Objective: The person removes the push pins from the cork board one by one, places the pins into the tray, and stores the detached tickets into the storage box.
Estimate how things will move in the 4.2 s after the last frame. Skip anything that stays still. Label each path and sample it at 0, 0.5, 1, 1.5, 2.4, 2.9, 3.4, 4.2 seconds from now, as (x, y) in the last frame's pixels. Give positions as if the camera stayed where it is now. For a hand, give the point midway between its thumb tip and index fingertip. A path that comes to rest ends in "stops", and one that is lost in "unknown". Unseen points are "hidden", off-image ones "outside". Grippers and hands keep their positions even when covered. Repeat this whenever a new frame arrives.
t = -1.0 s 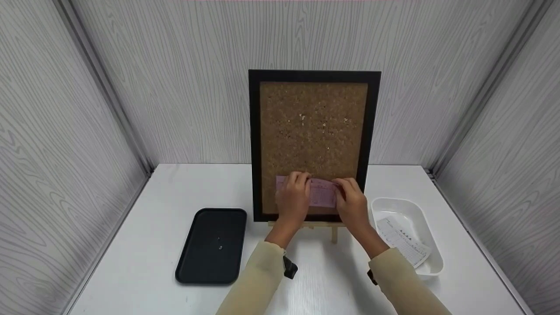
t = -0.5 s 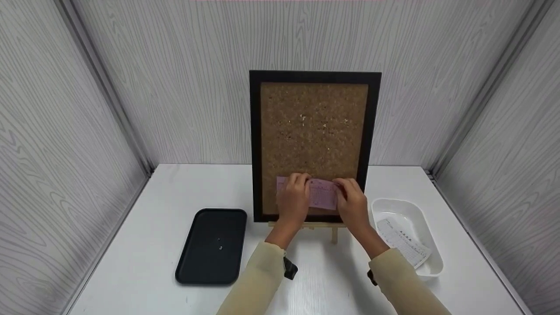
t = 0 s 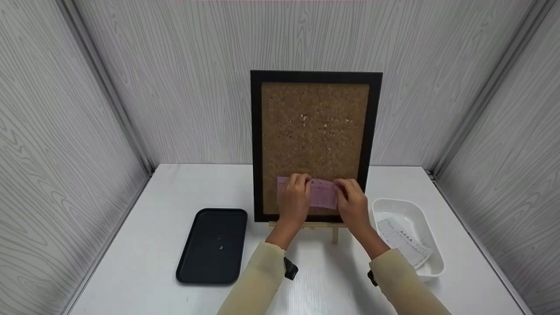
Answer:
pink paper ticket: (312, 193) (312, 193) (311, 194) (319, 194) (377, 199) (400, 213) (409, 226) (409, 238)
small push pin: hidden (312, 182) (304, 188) (280, 196) (232, 227) (221, 248) (220, 253) hidden
left hand: (307, 177) (308, 180) (302, 187) (275, 195) (230, 224) (218, 244) (216, 251) (216, 254)
right hand: (331, 181) (331, 181) (332, 182) (343, 187) (405, 203) (430, 220) (432, 227) (423, 233)

